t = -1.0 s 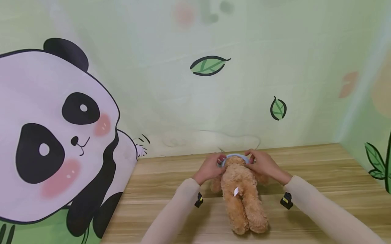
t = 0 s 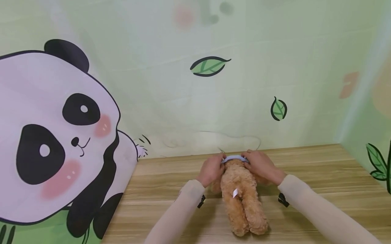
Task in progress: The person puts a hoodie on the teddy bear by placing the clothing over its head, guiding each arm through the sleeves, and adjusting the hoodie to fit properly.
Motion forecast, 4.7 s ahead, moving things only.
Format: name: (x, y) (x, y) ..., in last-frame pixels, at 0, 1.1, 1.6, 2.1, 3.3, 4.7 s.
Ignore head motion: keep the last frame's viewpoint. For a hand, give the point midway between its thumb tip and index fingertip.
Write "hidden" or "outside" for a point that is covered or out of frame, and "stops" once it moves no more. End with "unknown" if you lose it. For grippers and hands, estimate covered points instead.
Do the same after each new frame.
light blue toy hoodie: (235, 158) (234, 160) (233, 160) (235, 162) (236, 167) (237, 169)
left hand: (220, 157) (224, 167) (224, 170) (228, 173) (230, 177) (229, 181)
right hand: (238, 157) (235, 165) (235, 169) (236, 171) (239, 177) (239, 180)

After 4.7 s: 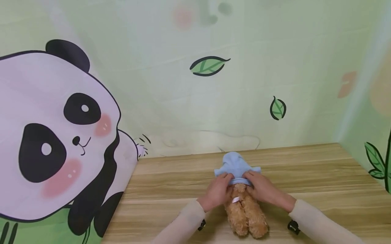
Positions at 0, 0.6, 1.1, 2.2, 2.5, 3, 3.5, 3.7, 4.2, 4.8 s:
left hand: (229, 179) (227, 182) (228, 187) (227, 181) (227, 185) (225, 188) (223, 184) (221, 175) (223, 156) (226, 155)
right hand: (238, 179) (238, 181) (239, 186) (235, 181) (237, 185) (241, 188) (245, 184) (244, 174) (237, 156) (234, 156)

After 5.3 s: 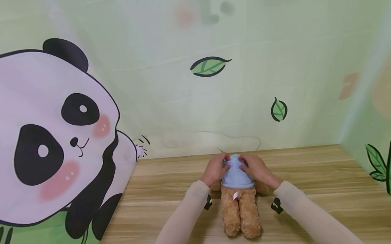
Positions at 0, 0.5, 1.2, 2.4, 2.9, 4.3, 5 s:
light blue toy hoodie: (236, 174) (236, 174) (236, 174) (236, 175) (236, 177) (234, 181) (235, 183)
left hand: (225, 159) (226, 161) (225, 161) (225, 160) (225, 162) (225, 167) (224, 175)
right hand: (233, 159) (233, 162) (233, 162) (233, 161) (232, 162) (232, 167) (232, 172)

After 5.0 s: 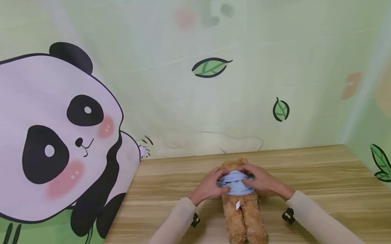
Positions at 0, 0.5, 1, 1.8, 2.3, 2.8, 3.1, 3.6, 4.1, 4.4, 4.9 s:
tan teddy bear: (240, 200) (241, 199) (241, 199) (240, 195) (236, 193) (242, 190) (241, 190) (242, 190) (240, 189) (242, 188) (244, 189)
light blue toy hoodie: (236, 183) (237, 182) (236, 182) (235, 172) (238, 168) (238, 171) stops
left hand: (226, 175) (222, 173) (217, 177) (222, 179) (226, 176) (222, 179) (221, 178) (226, 179) (226, 176) (230, 177) (237, 178)
right hand: (234, 172) (237, 170) (236, 177) (235, 175) (235, 175) (247, 169) (247, 172) (243, 174) (242, 173) (242, 173) (247, 171)

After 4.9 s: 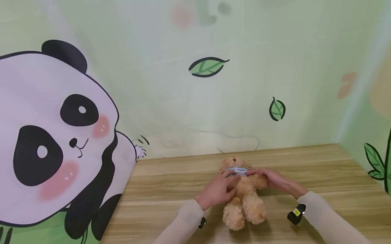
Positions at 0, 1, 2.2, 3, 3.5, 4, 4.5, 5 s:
right hand: (244, 170) (245, 175) (239, 177) (241, 177) (241, 178) (240, 178) (242, 174) (241, 173)

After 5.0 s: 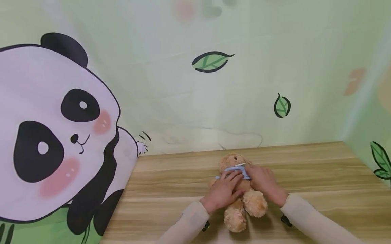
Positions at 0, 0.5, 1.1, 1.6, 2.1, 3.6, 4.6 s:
light blue toy hoodie: (239, 171) (239, 172) (244, 173) (249, 175) (248, 174) stops
right hand: (244, 171) (245, 172) (248, 171) (258, 171) (252, 169) (251, 168) (256, 170)

